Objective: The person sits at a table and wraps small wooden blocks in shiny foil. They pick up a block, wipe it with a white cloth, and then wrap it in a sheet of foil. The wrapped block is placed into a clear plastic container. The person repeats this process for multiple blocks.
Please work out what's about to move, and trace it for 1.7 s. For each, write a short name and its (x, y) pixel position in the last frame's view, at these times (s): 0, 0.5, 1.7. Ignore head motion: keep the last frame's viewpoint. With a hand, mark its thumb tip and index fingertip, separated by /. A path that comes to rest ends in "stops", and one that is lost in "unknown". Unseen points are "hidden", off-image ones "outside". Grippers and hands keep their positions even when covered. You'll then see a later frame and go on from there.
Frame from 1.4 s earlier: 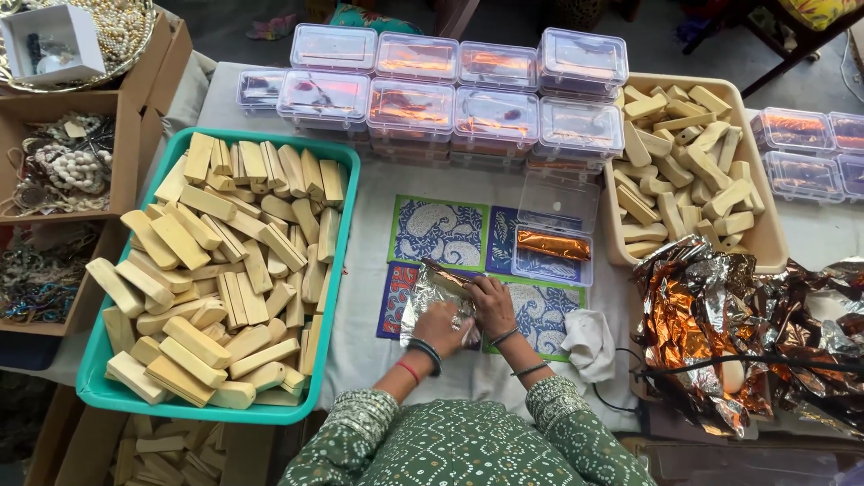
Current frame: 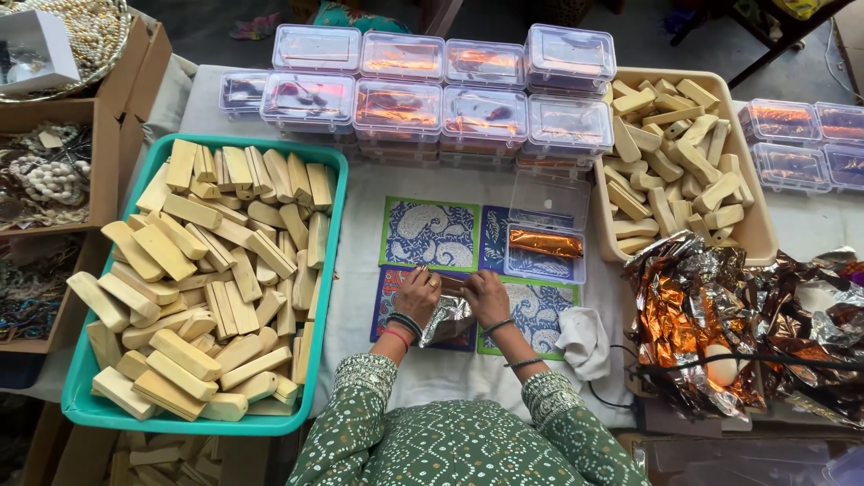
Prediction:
left hand: (434, 290)/(437, 283) (438, 305)/(439, 279) (436, 310)/(438, 279)
right hand: (462, 289)/(467, 285) (482, 299)/(483, 291) (456, 284)/(459, 275)

